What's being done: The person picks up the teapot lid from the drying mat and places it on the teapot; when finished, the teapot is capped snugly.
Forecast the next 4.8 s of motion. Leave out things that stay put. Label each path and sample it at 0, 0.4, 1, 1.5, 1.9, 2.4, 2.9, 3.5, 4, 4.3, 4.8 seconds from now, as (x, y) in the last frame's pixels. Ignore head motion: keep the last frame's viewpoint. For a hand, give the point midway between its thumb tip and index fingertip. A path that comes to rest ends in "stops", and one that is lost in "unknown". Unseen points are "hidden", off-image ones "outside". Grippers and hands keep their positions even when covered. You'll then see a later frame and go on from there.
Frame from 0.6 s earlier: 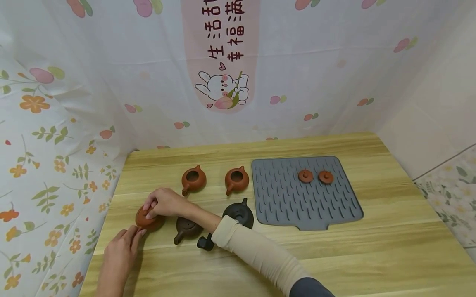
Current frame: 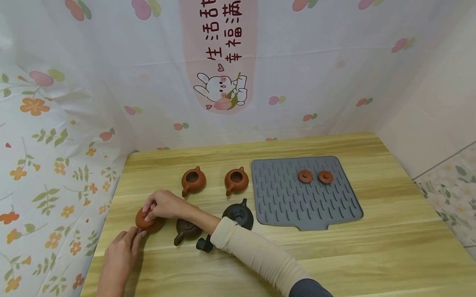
left hand: (143, 233) (142, 235) (144, 234) (143, 233) (144, 220) (209, 198) (232, 191) stops
right hand: (147, 218) (146, 219) (147, 216) (148, 214) (201, 189) (320, 173) (338, 180) (334, 179) (330, 178) stops

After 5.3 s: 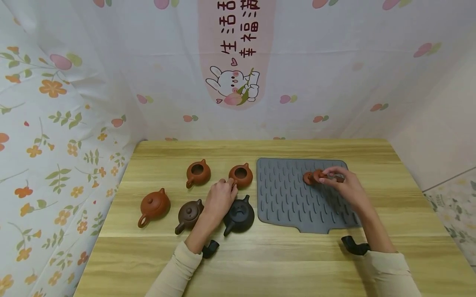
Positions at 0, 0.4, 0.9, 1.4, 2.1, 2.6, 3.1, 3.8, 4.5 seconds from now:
red-brown clay teapot lid: (319, 176) (307, 176) (291, 176) (278, 177) (264, 176) (252, 174) (247, 171) (242, 172) (241, 173)
right hand: (324, 177) (312, 178) (295, 178) (282, 178) (268, 178) (256, 175) (250, 173) (245, 173) (243, 175)

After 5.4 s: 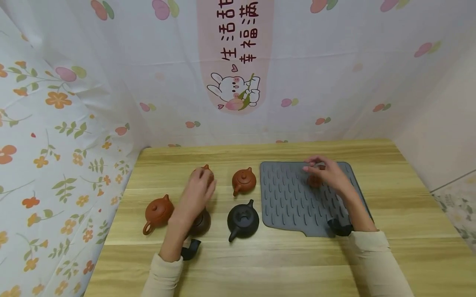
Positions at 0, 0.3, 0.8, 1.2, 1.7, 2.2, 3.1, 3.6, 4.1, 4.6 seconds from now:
red-brown clay teapot lid: (315, 181) (315, 181) (314, 181) (314, 180) (314, 181) (311, 178) (281, 176) (267, 171) (251, 171) (236, 172)
left hand: (217, 180) (188, 180) (195, 191) stops
right hand: (306, 166) (320, 176) (320, 181) (319, 180) (318, 182) (313, 179) (285, 177) (269, 171) (254, 172) (239, 174)

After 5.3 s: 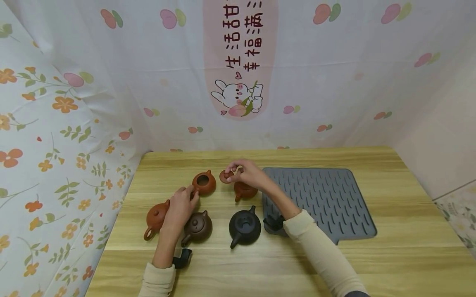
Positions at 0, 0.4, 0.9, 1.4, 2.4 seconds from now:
red-brown clay teapot lid: (226, 177) (220, 178) (210, 177) (204, 180) (204, 180)
right hand: (229, 179) (222, 179) (212, 178) (205, 179) (204, 181)

